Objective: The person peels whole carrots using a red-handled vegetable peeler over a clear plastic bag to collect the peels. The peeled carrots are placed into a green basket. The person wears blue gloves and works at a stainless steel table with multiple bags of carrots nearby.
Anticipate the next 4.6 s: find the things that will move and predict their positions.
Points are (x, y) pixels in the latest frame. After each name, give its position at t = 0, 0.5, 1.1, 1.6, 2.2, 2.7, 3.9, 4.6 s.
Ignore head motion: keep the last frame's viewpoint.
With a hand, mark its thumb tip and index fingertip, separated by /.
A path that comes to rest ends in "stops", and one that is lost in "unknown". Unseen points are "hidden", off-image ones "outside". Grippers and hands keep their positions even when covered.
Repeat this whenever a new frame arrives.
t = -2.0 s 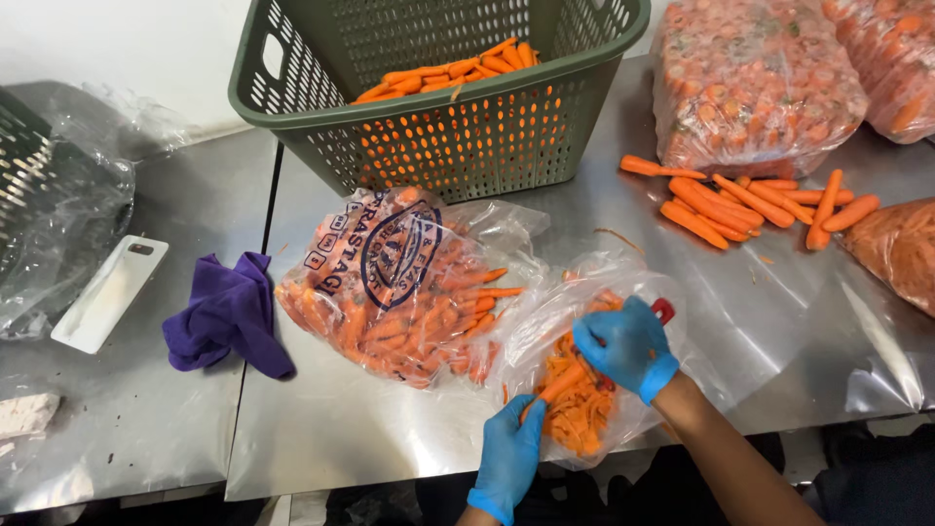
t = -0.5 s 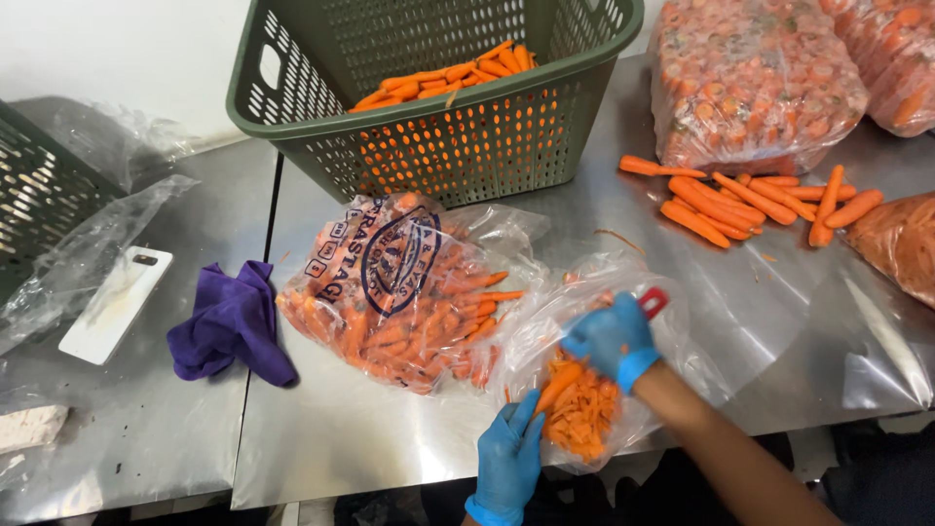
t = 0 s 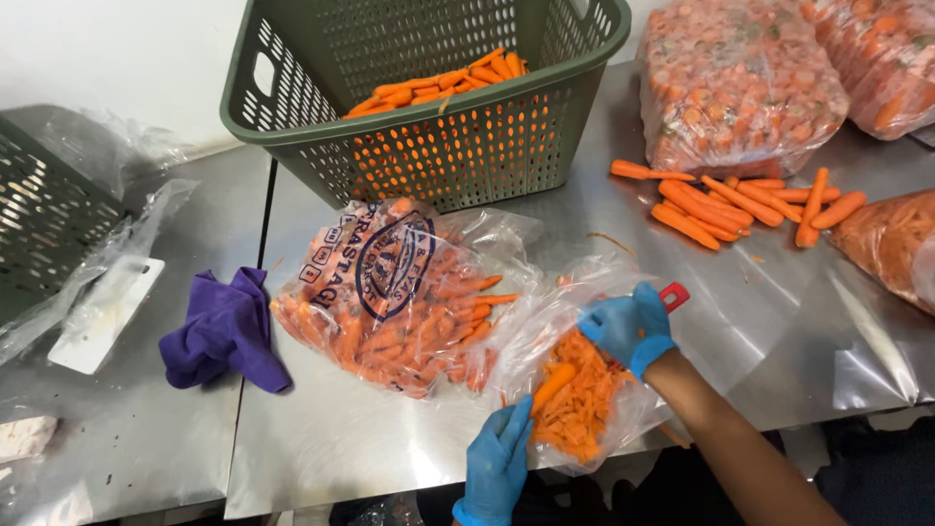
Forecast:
red-handled vegetable peeler: (662, 304) (652, 319) (669, 311) (605, 418) (609, 398) (652, 294) (612, 320) (622, 328)
long whole carrot: (549, 390) (533, 391) (543, 386) (523, 378) (558, 397) (553, 400) (542, 402) (543, 408)
left hand: (526, 423)/(527, 394) (517, 421)/(513, 403) (516, 408)/(543, 423) (557, 387)/(553, 373) (540, 416)/(552, 441) (537, 430)/(544, 446) (542, 418)/(535, 392) (550, 416)/(543, 398)
right hand: (579, 328)/(593, 338) (575, 326)/(591, 341) (587, 306)/(602, 331) (568, 370)/(556, 387) (572, 358)/(582, 365) (571, 315)/(593, 330) (545, 358)/(562, 368) (554, 360)/(558, 364)

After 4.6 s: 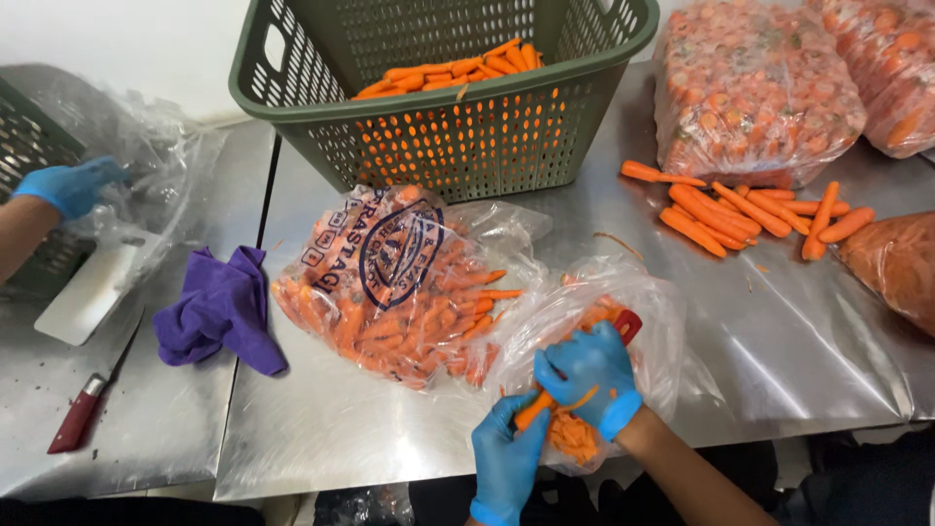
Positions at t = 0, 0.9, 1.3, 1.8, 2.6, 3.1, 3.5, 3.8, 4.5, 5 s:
red-handled vegetable peeler: (622, 330) (636, 333) (640, 323) (659, 309) (675, 306) (673, 355) (658, 357) (626, 374) (624, 348) (635, 324)
long whole carrot: (538, 406) (551, 400) (558, 398) (545, 397) (541, 378) hidden hidden hidden hidden hidden
whole carrot: (492, 295) (492, 295) (492, 295) (492, 295) (492, 295) (492, 295) (505, 286) (495, 252) (518, 402) (534, 394)
left hand: (544, 415)/(538, 396) (544, 420)/(536, 404) (545, 411)/(555, 428) (539, 418)/(538, 407) (524, 404)/(515, 375) (549, 177)/(532, 181) (495, 291)/(493, 281) (507, 261)/(499, 250) (519, 401)/(518, 405) (526, 404)/(519, 402)
right hand: (552, 359)/(556, 363) (572, 338)/(587, 358) (571, 340)/(589, 356) (584, 339)/(589, 344) (591, 308)/(607, 324) (600, 324)/(623, 348) (574, 336)/(600, 371) (584, 342)/(615, 367) (548, 354)/(565, 371) (555, 338)/(574, 352)

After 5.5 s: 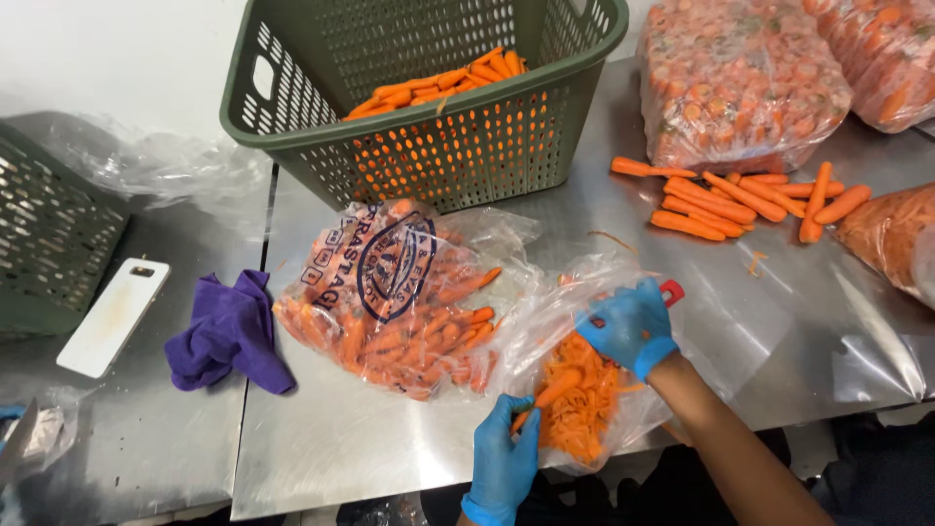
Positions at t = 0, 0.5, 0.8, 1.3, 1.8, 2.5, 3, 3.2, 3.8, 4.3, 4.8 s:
red-handled vegetable peeler: (660, 298) (630, 315) (658, 316) (646, 321) (619, 319) (656, 303) (620, 314) (663, 299) (600, 382) (608, 396) (632, 312)
whole carrot: (551, 393) (544, 398) (555, 387) (558, 392) (545, 395) (560, 384) (545, 384) (555, 382) (532, 363) (543, 384) (551, 391)
left hand: (538, 414)/(529, 407) (538, 417)/(534, 404) (537, 416)/(532, 403) (546, 407)/(557, 421) (545, 407)/(541, 396) (547, 412)/(540, 385) (543, 417)/(540, 386) (537, 416)/(528, 383) (541, 382)/(527, 357) (531, 386)/(541, 391) (533, 403)/(537, 407)
right hand: (573, 330)/(587, 337) (558, 343)/(579, 353) (574, 330)/(585, 336) (569, 341)/(589, 356) (562, 348)/(577, 354) (572, 335)/(583, 345) (565, 342)/(579, 348) (580, 317)/(589, 325) (571, 331)/(562, 358) (565, 362)/(587, 375) (562, 345)/(574, 347)

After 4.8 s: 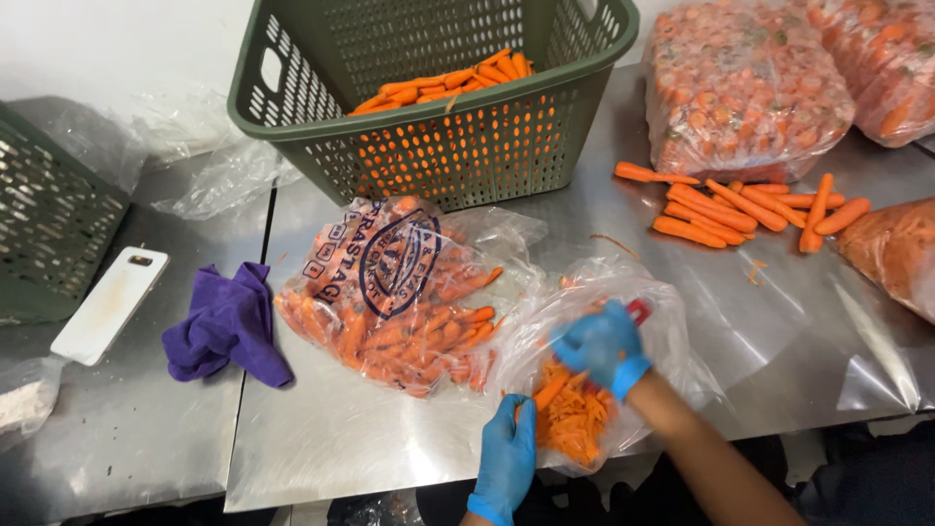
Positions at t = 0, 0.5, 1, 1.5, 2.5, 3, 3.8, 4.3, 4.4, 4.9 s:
red-handled vegetable peeler: (631, 317) (637, 303) (660, 296) (619, 327) (652, 315) (632, 321) (676, 319) (674, 354) (678, 359) (665, 359)
whole carrot: (548, 393) (549, 401) (552, 398) (540, 405) (548, 396) (538, 402) (535, 386) (445, 143) (423, 82) hidden
whole carrot: (472, 317) (472, 317) (472, 317) (472, 317) (472, 317) (472, 317) (472, 317) (472, 317) (475, 310) (488, 272)
left hand: (530, 404)/(533, 409) (542, 412)/(532, 402) (545, 425)/(533, 407) (540, 418)/(530, 403) (537, 410)/(545, 408) (537, 413)/(532, 407) (520, 408)/(511, 389) (511, 145)/(501, 138) (548, 250)/(539, 251) (491, 270)/(480, 259)
right hand: (560, 347)/(572, 350) (564, 331)/(575, 335) (574, 322)/(572, 321) (550, 354)/(565, 366) (566, 338)/(582, 354) (561, 343)/(573, 353) (597, 323)/(601, 335) (615, 321)/(632, 343) (617, 325)/(638, 351) (612, 332)/(621, 345)

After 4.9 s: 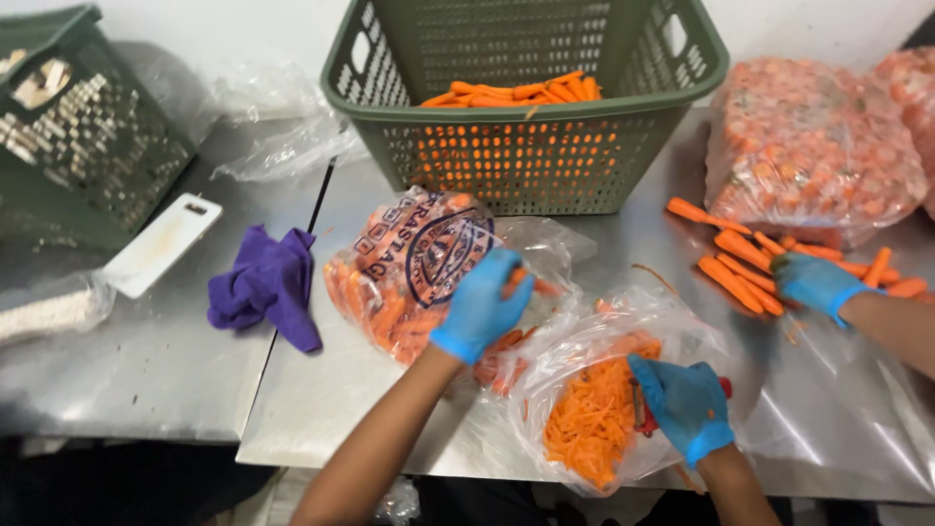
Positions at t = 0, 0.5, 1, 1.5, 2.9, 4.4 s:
red-handled vegetable peeler: (684, 402) (654, 392) (630, 366) (638, 360) (662, 345) (648, 357)
whole carrot: (526, 281) (541, 422) (535, 411) (549, 414) (558, 415) (558, 407)
left hand: (528, 280)/(519, 266) (542, 427)/(536, 419) (537, 423)/(527, 406) (540, 433)/(534, 412) (534, 424)/(535, 418) (557, 423)/(549, 406)
right hand: (635, 364)/(641, 380) (567, 400)/(577, 410) (559, 391)/(571, 395) (570, 380)/(578, 384) (589, 365)/(595, 368) (586, 372)/(594, 377)

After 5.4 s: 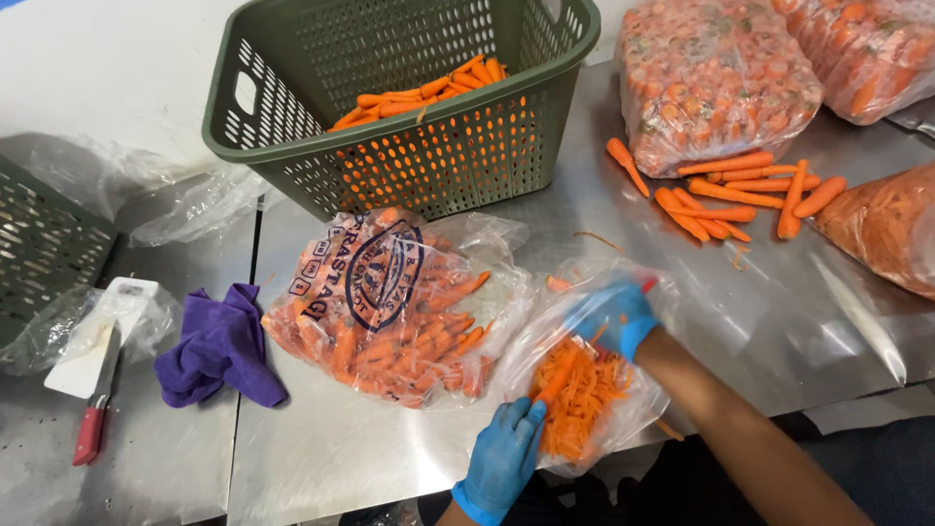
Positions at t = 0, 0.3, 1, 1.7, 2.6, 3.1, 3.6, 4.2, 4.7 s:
red-handled vegetable peeler: (637, 292) (651, 305) (588, 383) (628, 302) (651, 294) (658, 303) (633, 316) (640, 303) (659, 297)
whole carrot: (555, 381) (559, 380) (531, 382) (552, 388) (557, 386) stops
left hand: (541, 424)/(541, 397) (537, 427)/(536, 401) (544, 383)/(539, 368) (541, 411)/(552, 424) (548, 412)/(542, 397) (547, 414)/(538, 392) (556, 407)/(566, 406) (554, 410)/(553, 405) (550, 409)/(544, 391)
right hand: (570, 327)/(570, 323) (595, 315)/(588, 324) (565, 340)/(567, 359) (561, 336)/(579, 341) (575, 330)/(590, 338) (581, 314)/(598, 328) (558, 351)/(571, 355) (572, 336)/(582, 340) (577, 328)/(581, 332)

